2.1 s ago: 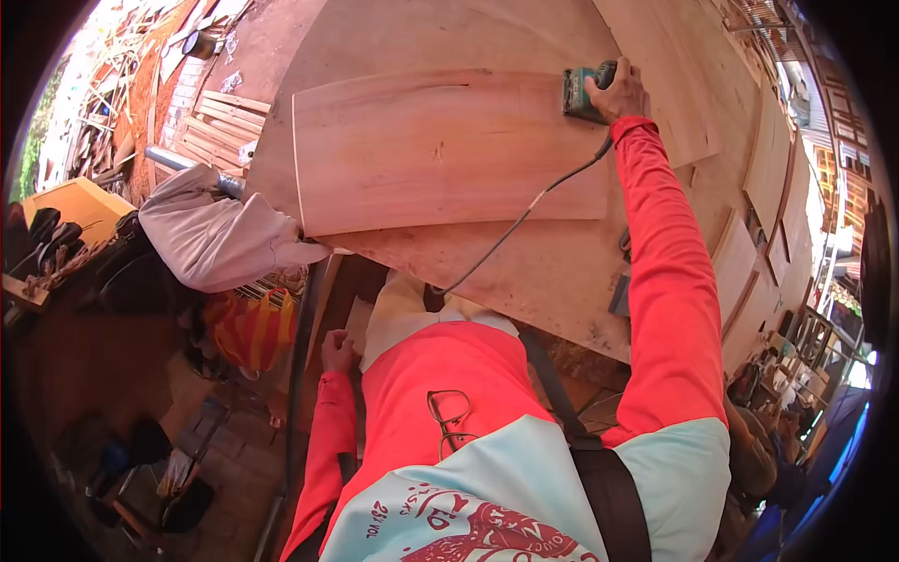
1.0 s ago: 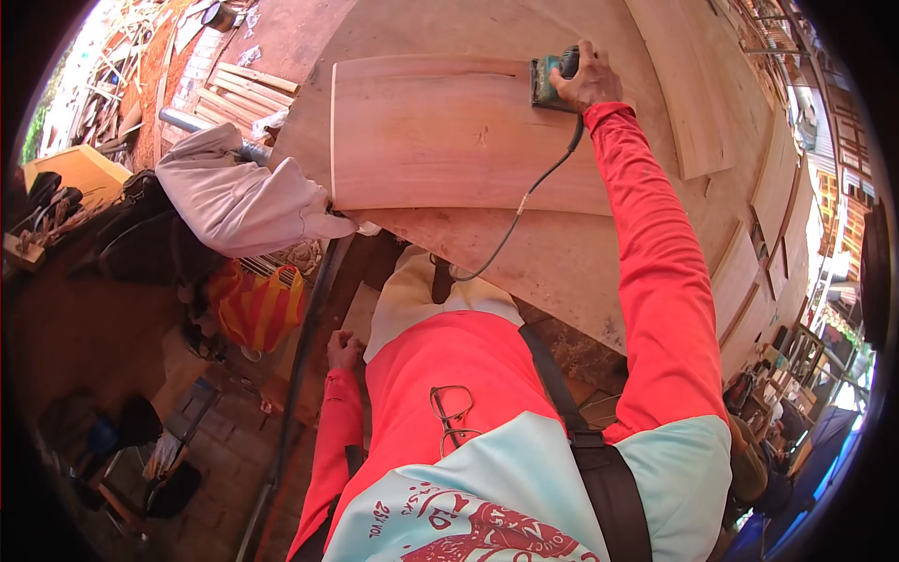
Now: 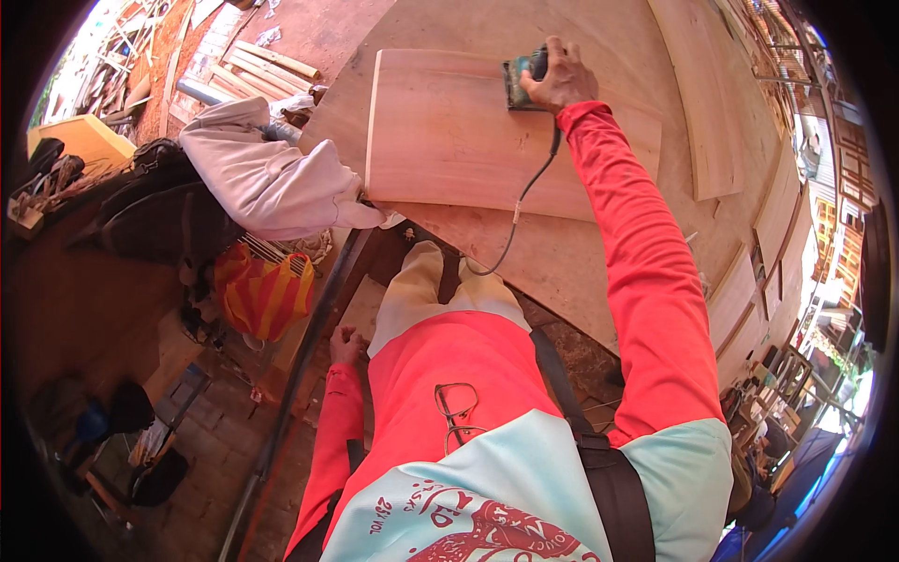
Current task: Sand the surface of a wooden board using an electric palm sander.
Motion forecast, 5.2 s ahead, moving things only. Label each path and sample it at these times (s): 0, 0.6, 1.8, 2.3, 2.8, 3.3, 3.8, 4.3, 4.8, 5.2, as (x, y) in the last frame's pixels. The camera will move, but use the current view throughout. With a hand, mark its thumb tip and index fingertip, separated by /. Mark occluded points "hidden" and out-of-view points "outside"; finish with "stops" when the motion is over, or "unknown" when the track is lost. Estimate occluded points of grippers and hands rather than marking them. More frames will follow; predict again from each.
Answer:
green electric palm sander: (527, 80) (523, 76) (463, 77) (387, 71) (450, 66) (545, 79) (607, 97) (644, 114) (655, 121) (618, 103)
right hand: (525, 71)/(549, 44) (521, 66)/(548, 40) (460, 69)/(486, 41) (381, 70)/(403, 33) (443, 60)/(473, 33) (541, 68)/(572, 51) (607, 85)/(636, 72) (648, 101)/(674, 92) (660, 110)/(685, 100) (620, 90)/(647, 76)

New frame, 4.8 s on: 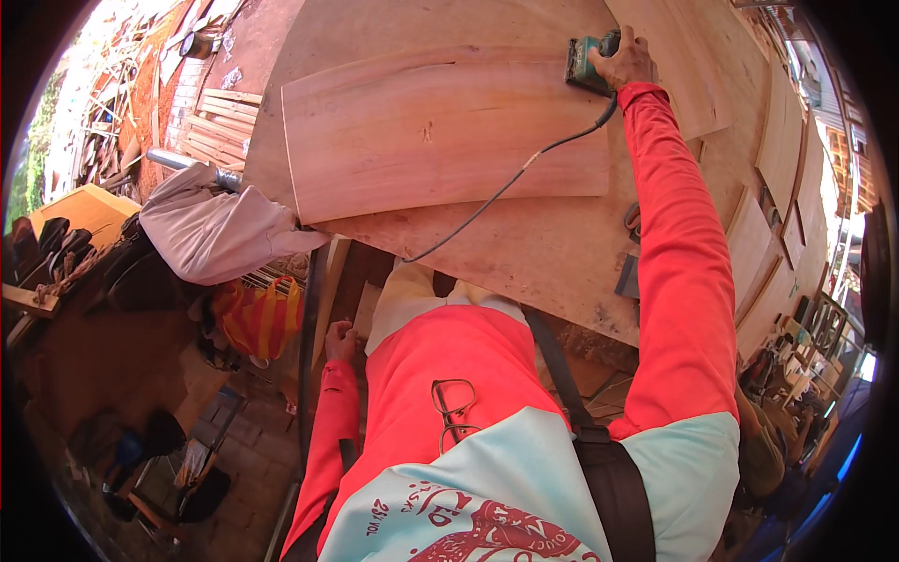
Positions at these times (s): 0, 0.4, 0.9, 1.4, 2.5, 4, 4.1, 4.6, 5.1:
green electric palm sander: (591, 63) (535, 55) (477, 57) (422, 59) (296, 101) (453, 90) (468, 89) (553, 88) (593, 82)
left hand: (353, 330)/(349, 324) (347, 330)/(342, 324) (344, 337)/(340, 332) (344, 344)/(341, 339) (352, 354)/(347, 350) (348, 333)/(345, 328) (348, 332)/(345, 327) (349, 330)/(346, 324) (359, 325)/(355, 320)
right hand: (592, 49)/(621, 29) (532, 40)/(561, 15) (470, 46)/(497, 16) (412, 50)/(436, 11) (287, 101)/(294, 61) (445, 86)/(472, 47) (463, 84)/(490, 46) (552, 76)/(581, 51) (595, 69)/(622, 48)

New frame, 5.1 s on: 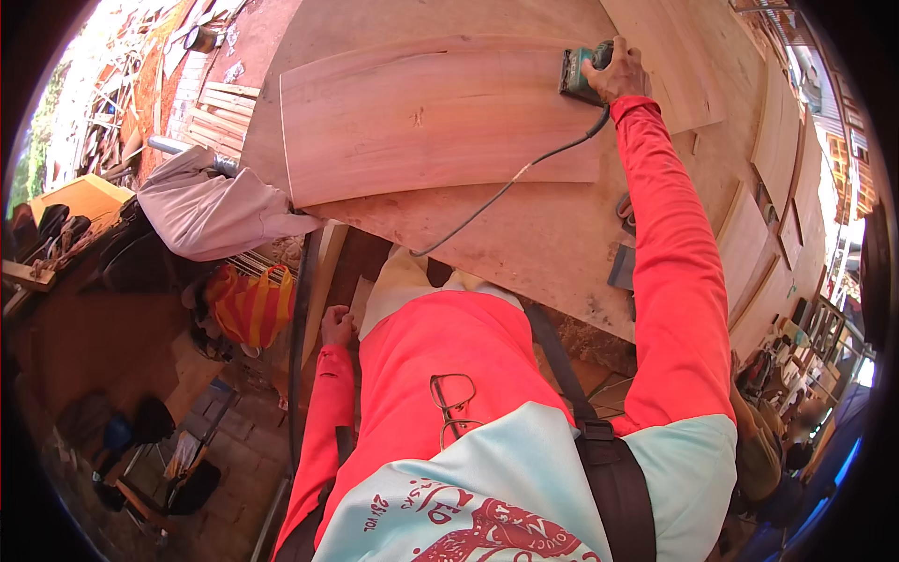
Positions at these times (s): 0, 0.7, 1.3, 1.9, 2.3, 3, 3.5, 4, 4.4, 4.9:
green electric palm sander: (584, 73) (583, 94) (586, 153) (511, 158) (441, 149) (322, 157) (314, 171) (338, 177) (376, 167) (356, 163)
left hand: (349, 315)/(346, 309) (344, 313)/(340, 306) (331, 312)/(328, 306) (332, 256)/(331, 250) (363, 236)/(360, 219) (336, 192)/(323, 127) (317, 167)/(270, 145) (348, 171)/(308, 150) (389, 172)/(350, 148) (366, 164)/(328, 144)
right hand: (586, 60)/(613, 40) (583, 84)/(610, 63) (590, 147)/(621, 126) (513, 154)/(540, 118) (431, 147)/(461, 105) (313, 159)/(336, 126) (413, 228)/(418, 220) (521, 203)/(528, 194) (502, 199)/(512, 184) (478, 166)/(474, 133)

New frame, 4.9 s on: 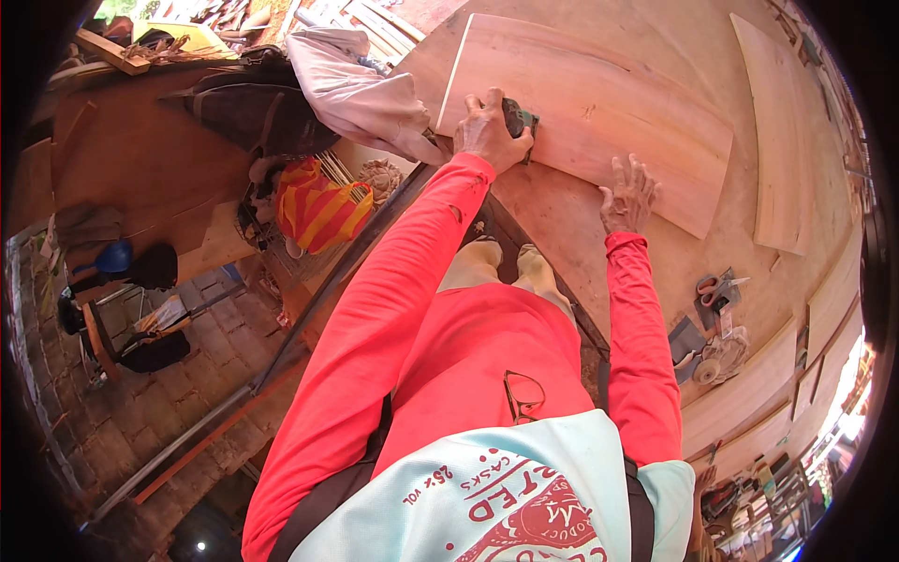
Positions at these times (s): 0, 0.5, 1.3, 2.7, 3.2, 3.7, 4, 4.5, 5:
green electric palm sander: (517, 126) (499, 114) (589, 109) (516, 103) (528, 91) (495, 103) (481, 106) (535, 103) (484, 103)
wide pinkish wooden board: (590, 112) (609, 76) stops
left hand: (527, 132)/(500, 97) (505, 114)/(479, 82) (597, 112)/(589, 69) (526, 99)/(493, 59) (525, 74)/(507, 59) (461, 119)/(460, 99) (390, 227)/(392, 226) (382, 269)/(383, 269) (396, 249)/(397, 247)
right hand: (605, 189)/(616, 160) (645, 145)/(651, 116) (605, 247)/(612, 243) (567, 197)/(580, 186) (508, 117)/(540, 64) (486, 112)/(514, 74) (478, 109)/(497, 76) (530, 98)/(550, 69) (482, 109)/(497, 78)

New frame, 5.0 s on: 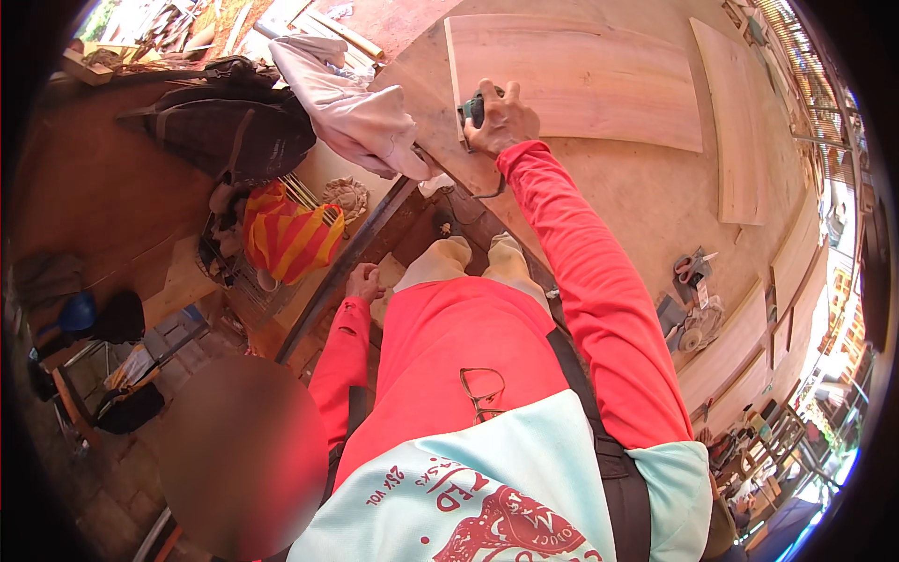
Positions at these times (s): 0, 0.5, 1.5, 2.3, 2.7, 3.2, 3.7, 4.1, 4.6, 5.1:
green electric palm sander: (473, 115) (485, 112) (612, 121) (675, 135) (692, 138) (690, 114) (668, 91) (645, 95) (595, 82) (539, 74)
left hand: (376, 270)/(376, 268) (383, 286)/(382, 284) (381, 264)/(379, 261) (383, 277)/(382, 274) (386, 274)/(383, 272) (390, 277)/(388, 274) (392, 274)/(391, 272) (383, 272)/(382, 270) (369, 271)/(369, 270) (361, 280)/(362, 278)
right hand: (472, 121)/(486, 90) (483, 115)/(501, 84) (611, 117)/(636, 97) (678, 126)/(699, 119) (698, 129)/(721, 123) (695, 103)/(714, 95) (673, 83)/(691, 72) (649, 85)/(669, 69) (597, 73)/(616, 51) (540, 68)/(558, 41)

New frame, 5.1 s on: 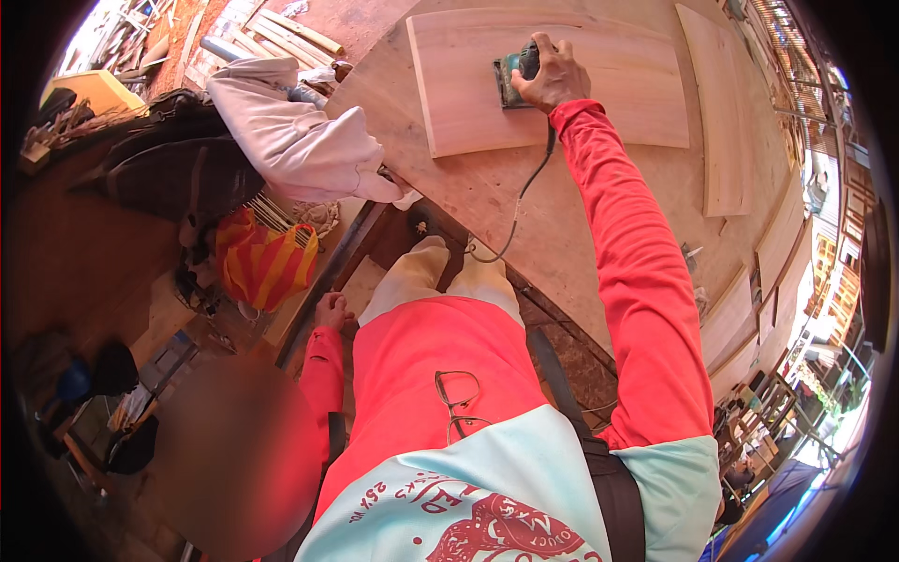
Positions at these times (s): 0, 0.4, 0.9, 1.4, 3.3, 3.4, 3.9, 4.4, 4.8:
green electric palm sander: (515, 77) (465, 87) (439, 103) (460, 123) (516, 129) (502, 129) (457, 148) (514, 130) (572, 123)
left hand: (341, 297)/(342, 294) (338, 300)/(338, 298) (339, 302)/(338, 300) (344, 295)/(343, 294) (519, 137)/(529, 90) (499, 135)/(513, 93) (444, 153)/(474, 115) (507, 132)/(532, 92) (568, 124)/(589, 85)
right hand: (517, 70)/(536, 38) (468, 85)/(481, 47) (441, 100)/(454, 62) (459, 123)/(474, 85) (532, 159)/(535, 156) (515, 217)/(508, 224) (497, 368)/(492, 370) (492, 385)/(487, 386) (495, 382)/(491, 382)

